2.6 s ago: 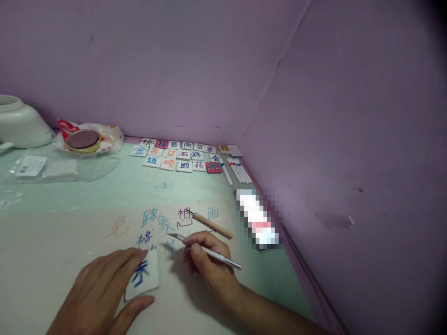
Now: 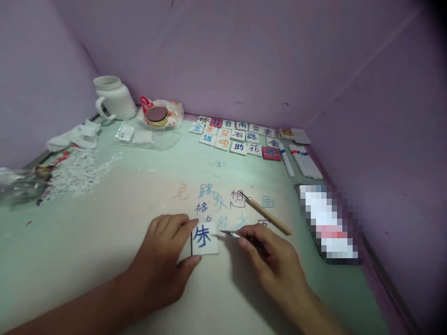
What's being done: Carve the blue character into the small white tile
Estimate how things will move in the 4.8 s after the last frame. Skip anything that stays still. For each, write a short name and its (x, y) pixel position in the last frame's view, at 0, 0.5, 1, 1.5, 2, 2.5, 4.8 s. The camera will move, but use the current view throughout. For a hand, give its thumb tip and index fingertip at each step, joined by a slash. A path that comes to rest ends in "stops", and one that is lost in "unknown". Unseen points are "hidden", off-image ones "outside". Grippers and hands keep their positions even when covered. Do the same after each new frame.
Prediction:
silver craft knife: (248, 239) (236, 239) (237, 250) (237, 243) (236, 243) (234, 243) hidden
left hand: (193, 250)/(200, 223) (196, 249)/(205, 225) (199, 249)/(208, 226) (201, 248)/(206, 225) (204, 248)/(208, 226) (202, 248)/(212, 225) unknown
right hand: (243, 237)/(236, 236) (236, 238)/(231, 240) (232, 243)/(232, 246) (233, 237)/(233, 243) stops

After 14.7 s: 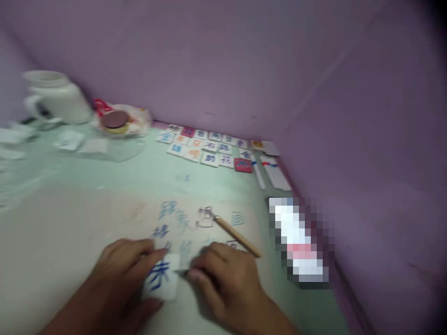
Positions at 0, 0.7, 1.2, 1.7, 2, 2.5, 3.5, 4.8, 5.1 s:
right hand: (191, 272)/(191, 276) (186, 277)/(188, 279) (182, 273)/(185, 280) (184, 277)/(192, 287) (190, 273)/(192, 279) (185, 277)/(190, 288) (185, 278)/(191, 291) (192, 273)/(191, 278) (184, 275)/(189, 271)

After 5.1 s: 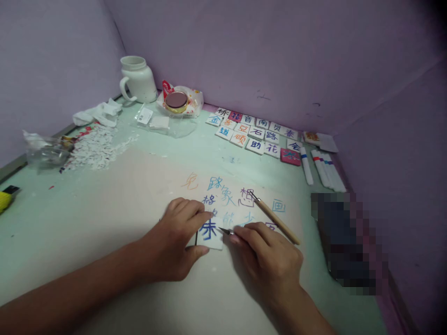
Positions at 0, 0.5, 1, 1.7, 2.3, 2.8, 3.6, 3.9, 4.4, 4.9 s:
silver craft knife: (242, 237) (243, 241) (241, 238) (245, 240) (242, 244) (242, 248) (241, 245) (241, 243) (248, 247) (245, 239)
right hand: (234, 233)/(234, 233) (235, 236)/(234, 237) (233, 231)/(230, 233) (230, 234)/(231, 240) (231, 237)/(233, 245) (231, 239)/(231, 247) (231, 238)/(233, 245) (232, 237)/(233, 245) (231, 244)/(237, 254) (232, 235)/(231, 240)

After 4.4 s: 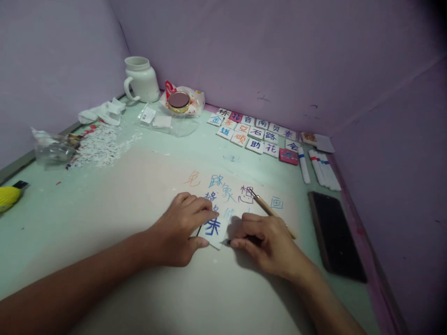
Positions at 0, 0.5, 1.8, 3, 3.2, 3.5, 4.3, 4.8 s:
right hand: (232, 238)/(237, 246) (232, 229)/(231, 234) (234, 230)/(231, 233) (235, 231)/(233, 235) (232, 233)/(233, 238) (234, 246)/(238, 252) (236, 231)/(235, 231) (245, 228)/(239, 225)

